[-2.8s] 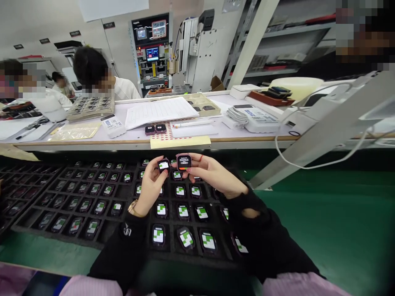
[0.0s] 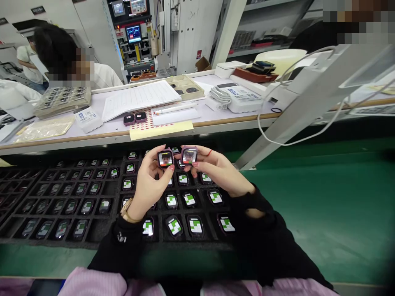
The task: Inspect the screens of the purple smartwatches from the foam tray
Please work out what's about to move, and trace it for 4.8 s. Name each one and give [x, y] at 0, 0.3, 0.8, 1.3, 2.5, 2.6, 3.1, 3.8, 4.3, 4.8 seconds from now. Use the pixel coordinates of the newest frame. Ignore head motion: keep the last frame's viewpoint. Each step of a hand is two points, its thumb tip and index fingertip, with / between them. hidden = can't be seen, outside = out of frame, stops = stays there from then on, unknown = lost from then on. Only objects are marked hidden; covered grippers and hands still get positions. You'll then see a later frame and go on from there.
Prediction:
purple smartwatch: [165, 158] [166, 158] [166, 158] [162, 152] [144, 126] [144, 127] [145, 220] outside outside outside
purple smartwatch: [189, 155] [185, 157] [185, 157] [185, 146] [190, 133] [190, 135] [108, 151] outside outside outside
left hand: [175, 165]/[165, 148] [177, 165]/[165, 148] [177, 166]/[166, 149] [179, 160]/[163, 142] [164, 134]/[147, 109] [163, 133]/[146, 109] [159, 253]/[137, 198] outside outside/[55, 272] outside/[51, 267]
right hand: [188, 162]/[180, 148] [185, 164]/[176, 150] [185, 165]/[176, 151] [188, 141]/[177, 141] [193, 125]/[181, 114] [192, 127]/[179, 115] [94, 162]/[89, 130] outside outside outside

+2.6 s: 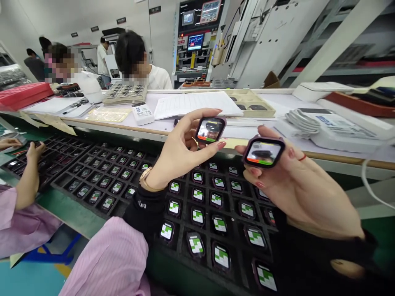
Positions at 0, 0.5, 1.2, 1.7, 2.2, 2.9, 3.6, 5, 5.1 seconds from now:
purple smartwatch: [210, 130] [211, 219] [80, 255] [87, 240] [80, 240] [82, 249] [87, 243] [268, 121] [255, 122]
purple smartwatch: [264, 152] [172, 143] outside outside outside outside [1, 172] [353, 142] [298, 133]
left hand: [234, 141]/[220, 112] [215, 257]/[214, 196] outside/[89, 239] [88, 287]/[96, 223] [65, 289]/[94, 218] outside/[94, 227] [81, 289]/[98, 222] [319, 135]/[283, 92] [295, 136]/[267, 101]
right hand: [270, 144]/[256, 127] [158, 148]/[159, 119] outside outside outside outside outside [344, 140]/[335, 110] [317, 133]/[298, 111]

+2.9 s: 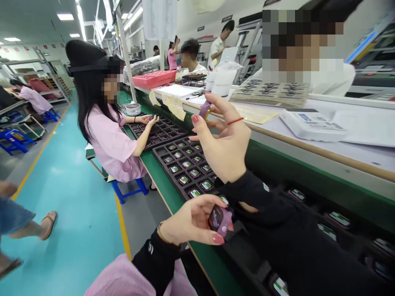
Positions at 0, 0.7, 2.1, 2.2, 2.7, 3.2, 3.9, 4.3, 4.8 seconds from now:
purple smartwatch: [205, 109] [194, 121] hidden hidden hidden hidden hidden hidden hidden
right hand: [190, 119]/[200, 94] [184, 125]/[190, 107] unknown

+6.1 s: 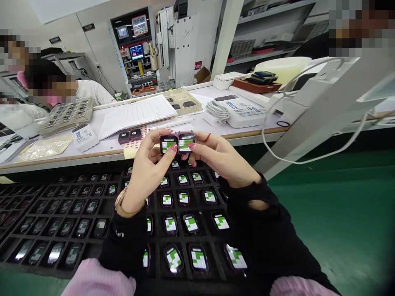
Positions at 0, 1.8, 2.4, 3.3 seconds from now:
purple smartwatch: [169, 145] [80, 218] [121, 198] [123, 261]
purple smartwatch: [187, 142] [183, 172] [154, 185] [153, 190]
left hand: [182, 146]/[171, 135] [99, 230]/[84, 194] [141, 210]/[122, 182] [127, 274]/[125, 245]
right hand: [183, 146]/[175, 139] [175, 197]/[168, 148] [153, 195]/[144, 168] [154, 186]/[139, 169]

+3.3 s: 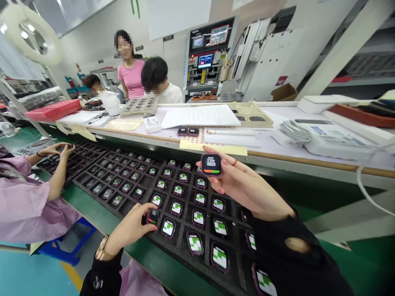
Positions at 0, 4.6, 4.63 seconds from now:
purple smartwatch: [212, 164] [310, 293] [308, 294]
left hand: [154, 226]/[157, 208] [135, 190]/[138, 194] [135, 190]/[138, 194]
right hand: [218, 159]/[203, 148] [306, 275]/[296, 272] [302, 277]/[292, 274]

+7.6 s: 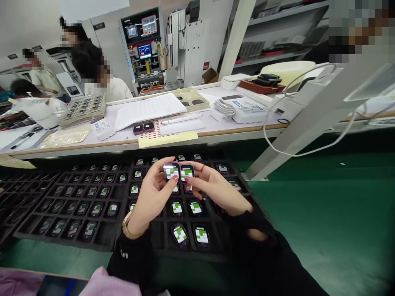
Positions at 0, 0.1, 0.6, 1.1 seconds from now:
right hand: [182, 177]/[175, 165] [186, 168]/[177, 166] [188, 173]/[182, 167] [188, 177]/[179, 167]

